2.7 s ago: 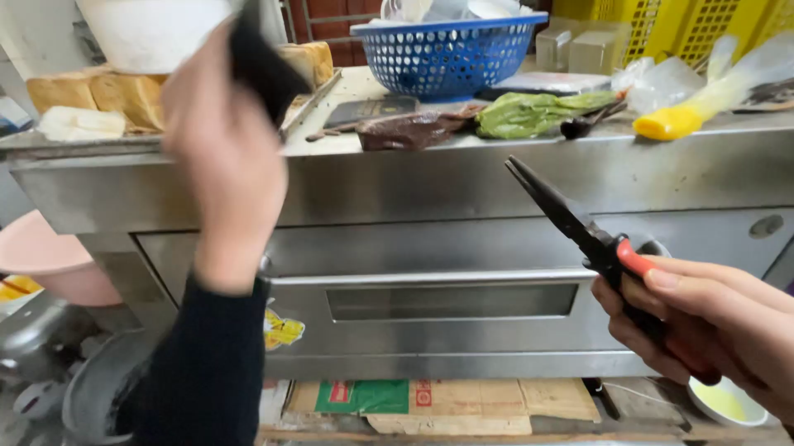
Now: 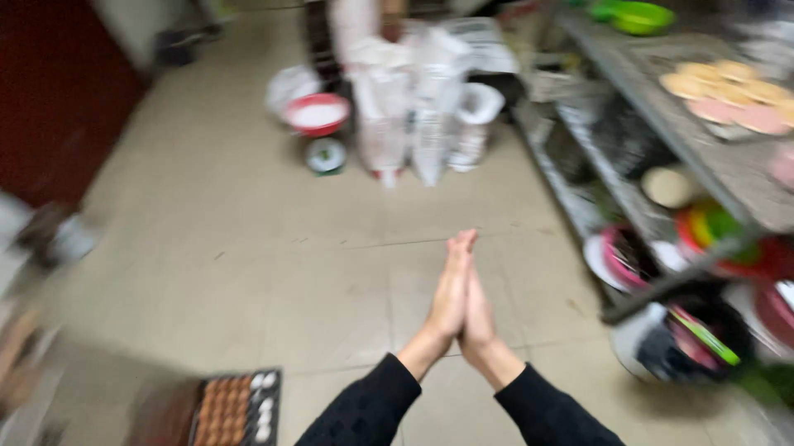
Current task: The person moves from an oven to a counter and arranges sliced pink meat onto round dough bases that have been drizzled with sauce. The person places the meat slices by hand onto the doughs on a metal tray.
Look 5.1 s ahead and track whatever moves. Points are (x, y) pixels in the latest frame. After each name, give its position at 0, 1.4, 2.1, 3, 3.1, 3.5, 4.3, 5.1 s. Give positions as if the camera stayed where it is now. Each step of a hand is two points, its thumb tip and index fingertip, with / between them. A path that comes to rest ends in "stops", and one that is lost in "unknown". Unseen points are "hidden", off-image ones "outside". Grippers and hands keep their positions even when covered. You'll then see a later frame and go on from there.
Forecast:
left hand: (497, 296)/(484, 247) (703, 101)/(708, 106) (793, 135)/(791, 140) outside outside outside outside outside
right hand: (469, 276)/(453, 242) outside/(785, 174) outside outside outside (789, 161)/outside outside outside

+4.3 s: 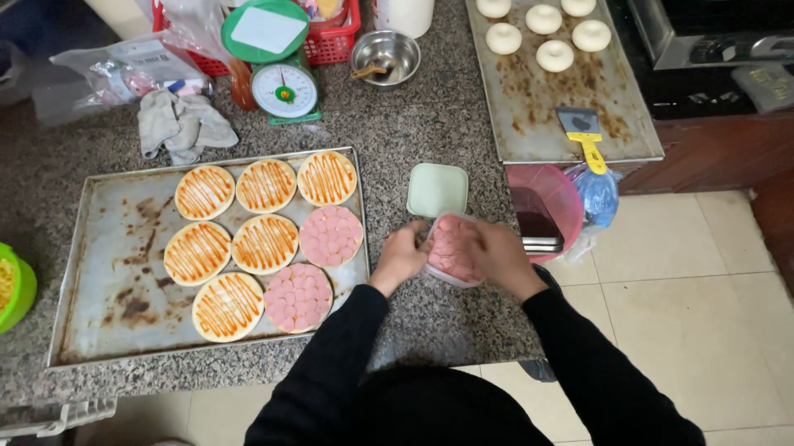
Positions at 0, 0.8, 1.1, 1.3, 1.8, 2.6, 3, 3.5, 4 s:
handful of pink meat slices: hidden (418, 267) (384, 290) (345, 292) (266, 279) (253, 256) (292, 230) (294, 225) (289, 233)
left hand: (429, 240)/(426, 224) (408, 269)/(408, 249) (369, 293)/(371, 286) (329, 292)/(330, 286) (248, 275)/(252, 268) (240, 250)/(244, 248) (226, 219)/(222, 226) (267, 215)/(262, 217) (266, 215)/(266, 219)
right hand: (464, 238)/(464, 227) (419, 250)/(411, 259) (377, 273)/(372, 289) (336, 274)/(333, 287) (265, 260)/(269, 273) (256, 239)/(254, 254) (288, 222)/(288, 232) (291, 217)/(289, 225) (287, 229)/(288, 237)

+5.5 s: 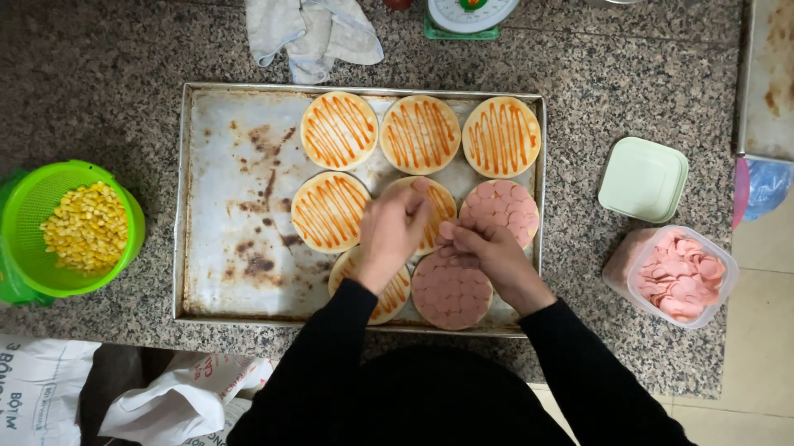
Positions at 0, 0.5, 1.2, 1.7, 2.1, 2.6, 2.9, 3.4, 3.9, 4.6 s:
left hand: (431, 207)/(423, 209) (406, 215)/(403, 218) (419, 216)/(410, 219) (436, 223)/(433, 219) (450, 243)/(448, 232) (439, 237)/(432, 239) (402, 226)/(397, 231) (419, 232)/(413, 233) (446, 242)/(439, 237) (419, 243)/(419, 240)
right hand: (452, 230)/(446, 227) (457, 236)/(449, 222) (461, 231)/(457, 231) (464, 220)/(458, 226) (458, 222)/(457, 230) (457, 221)/(451, 230) (473, 219)/(469, 225) (468, 230)/(472, 229) (453, 235)/(456, 231) (457, 226)/(454, 235)

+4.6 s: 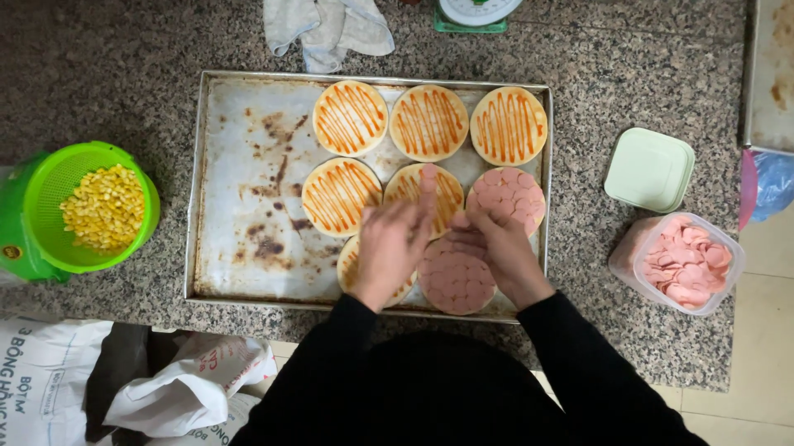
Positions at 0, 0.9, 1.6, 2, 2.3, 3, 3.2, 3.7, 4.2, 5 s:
left hand: (427, 223)/(427, 221) (428, 228)/(418, 231) (401, 175)/(396, 181) (416, 169)/(408, 172) (414, 170)/(405, 171) (407, 184)/(412, 173) (411, 189)/(414, 173) (499, 252)/(502, 234) (583, 292)/(580, 274) (594, 296)/(593, 278)
right hand: (465, 208)/(461, 218) (462, 219)/(462, 218) (458, 208)/(449, 206) (460, 205)/(452, 206) (460, 206)/(449, 207) (464, 209)/(453, 209) (483, 209)/(470, 211) (700, 246)/(698, 236) (682, 301)/(682, 269) (678, 305)/(678, 292)

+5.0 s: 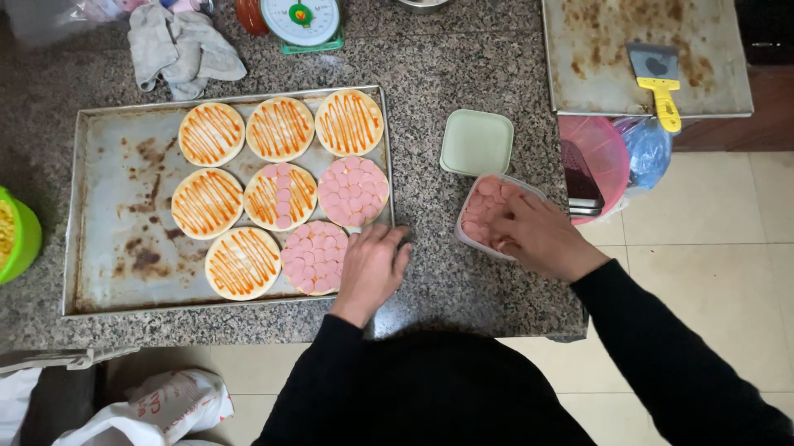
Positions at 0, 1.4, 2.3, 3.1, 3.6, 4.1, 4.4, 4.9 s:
handful of pink meat slices: hidden (511, 212) (353, 216) (294, 196) (302, 196) (299, 197) (287, 196) (283, 207)
left hand: (408, 248)/(409, 233) (415, 256)/(415, 241) (333, 224)/(327, 211) (226, 179)/(228, 180) (251, 175)/(247, 180) (248, 172)/(239, 176) (247, 186)/(246, 172) (238, 191)/(243, 190)
right hand: (497, 249)/(496, 238) (507, 207)/(507, 200) (359, 207)/(362, 209) (285, 179)/(292, 184) (293, 181)/(298, 189) (292, 180)/(295, 189) (284, 178)/(284, 191) (270, 193)/(272, 200)

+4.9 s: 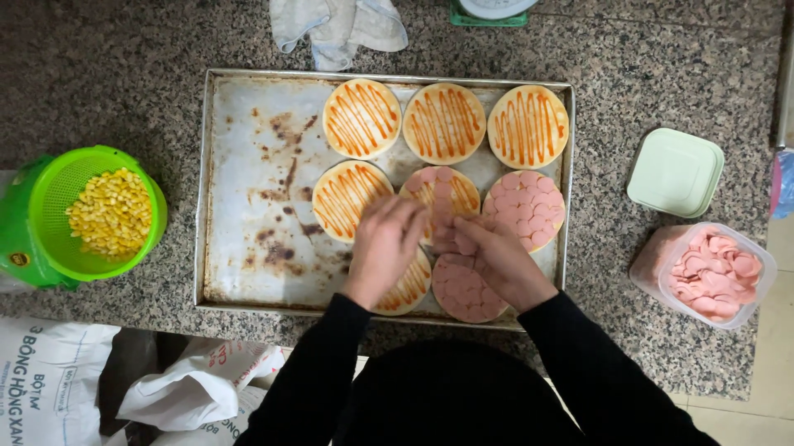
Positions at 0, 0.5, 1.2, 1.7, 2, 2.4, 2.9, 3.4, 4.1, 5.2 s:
left hand: (425, 216)/(426, 213) (415, 201)/(410, 203) (405, 196)/(395, 199) (444, 231)/(446, 220) (449, 245)/(451, 233) (446, 243)/(451, 235) (448, 233)/(449, 228) (436, 231)/(440, 227) (386, 217)/(386, 221) (410, 215)/(403, 220)
right hand: (452, 218)/(443, 221) (473, 211)/(450, 204) (459, 212)/(462, 228) (461, 215)/(447, 222) (457, 213)/(446, 221) (458, 213)/(445, 226) (458, 217)/(449, 230) (460, 216)/(450, 232) (454, 224)/(448, 234) (448, 228)/(445, 234)

